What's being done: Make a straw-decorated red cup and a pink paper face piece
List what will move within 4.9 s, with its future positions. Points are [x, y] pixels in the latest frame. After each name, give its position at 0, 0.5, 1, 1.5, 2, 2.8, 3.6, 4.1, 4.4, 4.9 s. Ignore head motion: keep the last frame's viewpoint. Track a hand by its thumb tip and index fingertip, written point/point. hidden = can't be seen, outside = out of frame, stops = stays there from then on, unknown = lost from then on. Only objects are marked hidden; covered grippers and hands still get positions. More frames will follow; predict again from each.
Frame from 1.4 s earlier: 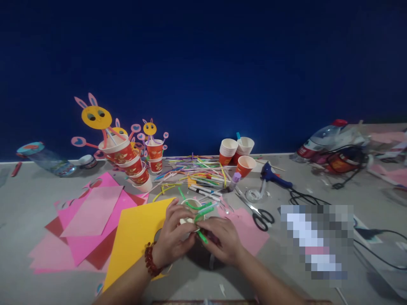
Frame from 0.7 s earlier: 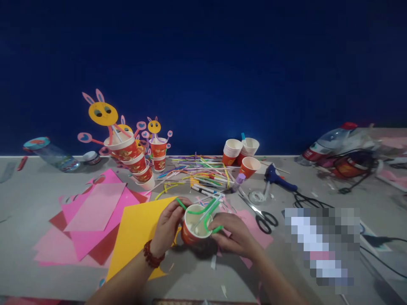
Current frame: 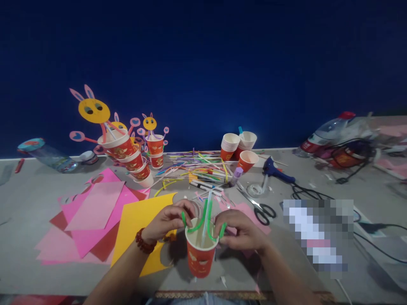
red paper cup with green straws: [201, 250] [199, 249] [202, 252] [201, 259] [199, 273] [199, 271] [200, 257] [202, 273] [200, 267] [200, 264]
left hand: [184, 225]/[190, 229] [183, 221]/[189, 227] [185, 233]/[190, 231] [183, 241]/[189, 238] [177, 261]/[180, 253] [176, 243]/[184, 242] [181, 231]/[186, 235] [180, 247]/[183, 248] [180, 245]/[182, 241] [182, 242]/[183, 234]
right hand: [219, 243]/[215, 240] [220, 246]/[215, 243] [221, 241]/[216, 239] [220, 246]/[216, 243] [219, 257]/[214, 252] [223, 256]/[216, 250] [220, 249]/[215, 245] [218, 255]/[215, 251] [218, 253]/[214, 249] [218, 250]/[214, 245]

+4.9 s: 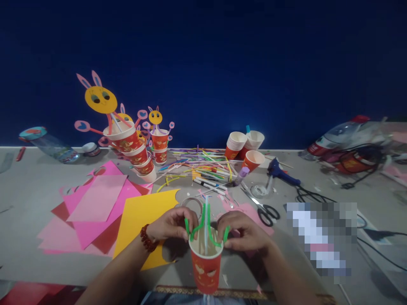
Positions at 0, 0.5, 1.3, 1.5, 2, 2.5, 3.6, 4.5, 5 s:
red paper cup with green straws: [206, 263] [207, 264] [208, 260] [207, 259] [206, 257] [206, 258] [201, 258] [199, 198] [201, 198]
left hand: [188, 240]/[188, 232] [187, 243]/[191, 226] [187, 242]/[193, 223] [189, 236]/[190, 229] [189, 236]/[191, 233] [188, 233]/[189, 231] [185, 222]/[186, 225] unknown
right hand: [225, 250]/[220, 244] [226, 251]/[220, 244] [226, 245]/[220, 240] [225, 245]/[219, 240] [224, 243]/[218, 239] [225, 243]/[219, 240] [218, 234]/[218, 232] [213, 185]/[215, 189] [214, 181]/[214, 181]

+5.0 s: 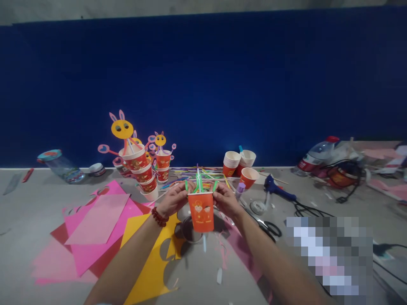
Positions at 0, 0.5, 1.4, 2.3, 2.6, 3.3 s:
red paper cup with green straws: [202, 211] [200, 220] [199, 223] [199, 193] [196, 197] [194, 211]
left hand: [188, 192]/[189, 195] [185, 197]/[187, 201] [184, 197]/[187, 200] [198, 203]/[192, 178] [203, 206]/[197, 183] [196, 225]/[191, 200]
right hand: [213, 194]/[213, 196] [216, 204]/[213, 201] [217, 215]/[212, 210] [210, 203]/[206, 204] [210, 206]/[206, 208] [222, 234]/[216, 232]

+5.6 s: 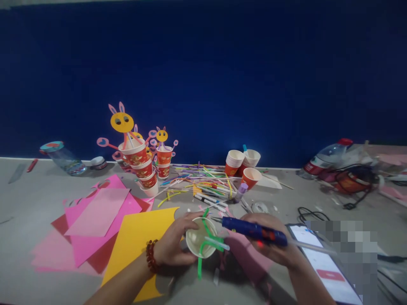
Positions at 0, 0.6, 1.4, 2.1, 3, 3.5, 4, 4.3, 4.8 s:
red paper cup with green straws: [201, 238] [203, 240] [206, 244] [205, 243] [200, 235] [197, 230] stops
blue hot glue gun: [256, 232] [246, 230] [245, 230] [246, 231] [294, 210] [292, 173] [273, 184] [273, 186] [277, 189]
left hand: [201, 259]/[200, 230] [202, 259]/[206, 238] [202, 262]/[207, 241] [202, 260]/[207, 242] [198, 250]/[200, 228] [197, 244]/[198, 224] stops
right hand: [251, 243]/[242, 231] [245, 238]/[242, 235] [244, 240]/[247, 238] [246, 240]/[248, 239] [271, 210]/[270, 215] [287, 176]/[288, 175] [274, 188]/[275, 183] [278, 186]/[277, 183] [230, 211]/[226, 202]

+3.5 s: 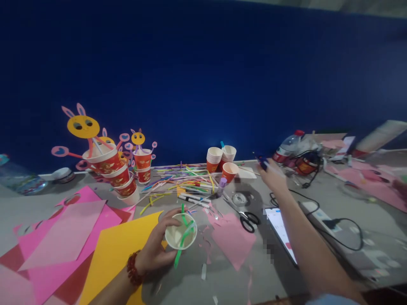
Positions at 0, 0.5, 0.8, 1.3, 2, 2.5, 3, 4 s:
blue hot glue gun: [263, 164] [249, 176] [249, 177] stops
left hand: [182, 246]/[181, 226] [185, 245]/[180, 224] [184, 245]/[179, 225] [184, 243]/[181, 224] [186, 244]/[181, 212] [186, 244]/[184, 211] [187, 243]/[183, 211] [182, 236]/[175, 207]
right hand: [259, 166]/[259, 166] [250, 178]/[250, 174] [253, 177]/[252, 173] [211, 207]/[207, 199] [199, 226]/[197, 221] [196, 229]/[194, 228] [197, 228]/[193, 226] [190, 241]/[190, 216]

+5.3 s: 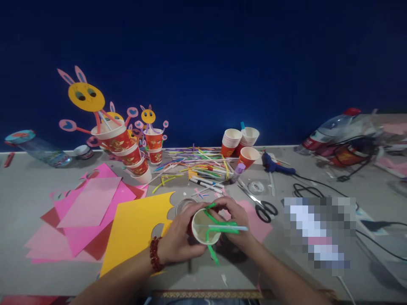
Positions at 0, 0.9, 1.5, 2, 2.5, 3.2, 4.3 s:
red paper cup with green straws: [205, 226] [195, 215] [193, 212] [193, 211] [192, 212] [194, 216] [187, 221]
left hand: [205, 242]/[205, 206] [197, 227]/[191, 195] [199, 224]/[188, 192] [199, 225]/[186, 192] [200, 226]/[183, 191] [197, 228]/[183, 192] [177, 204]/[198, 204]
right hand: [209, 208]/[211, 209] [217, 211]/[215, 213] [204, 228]/[202, 228] [204, 230]/[201, 223] [206, 230]/[204, 224] [220, 218]/[218, 218] [215, 199]/[212, 196]

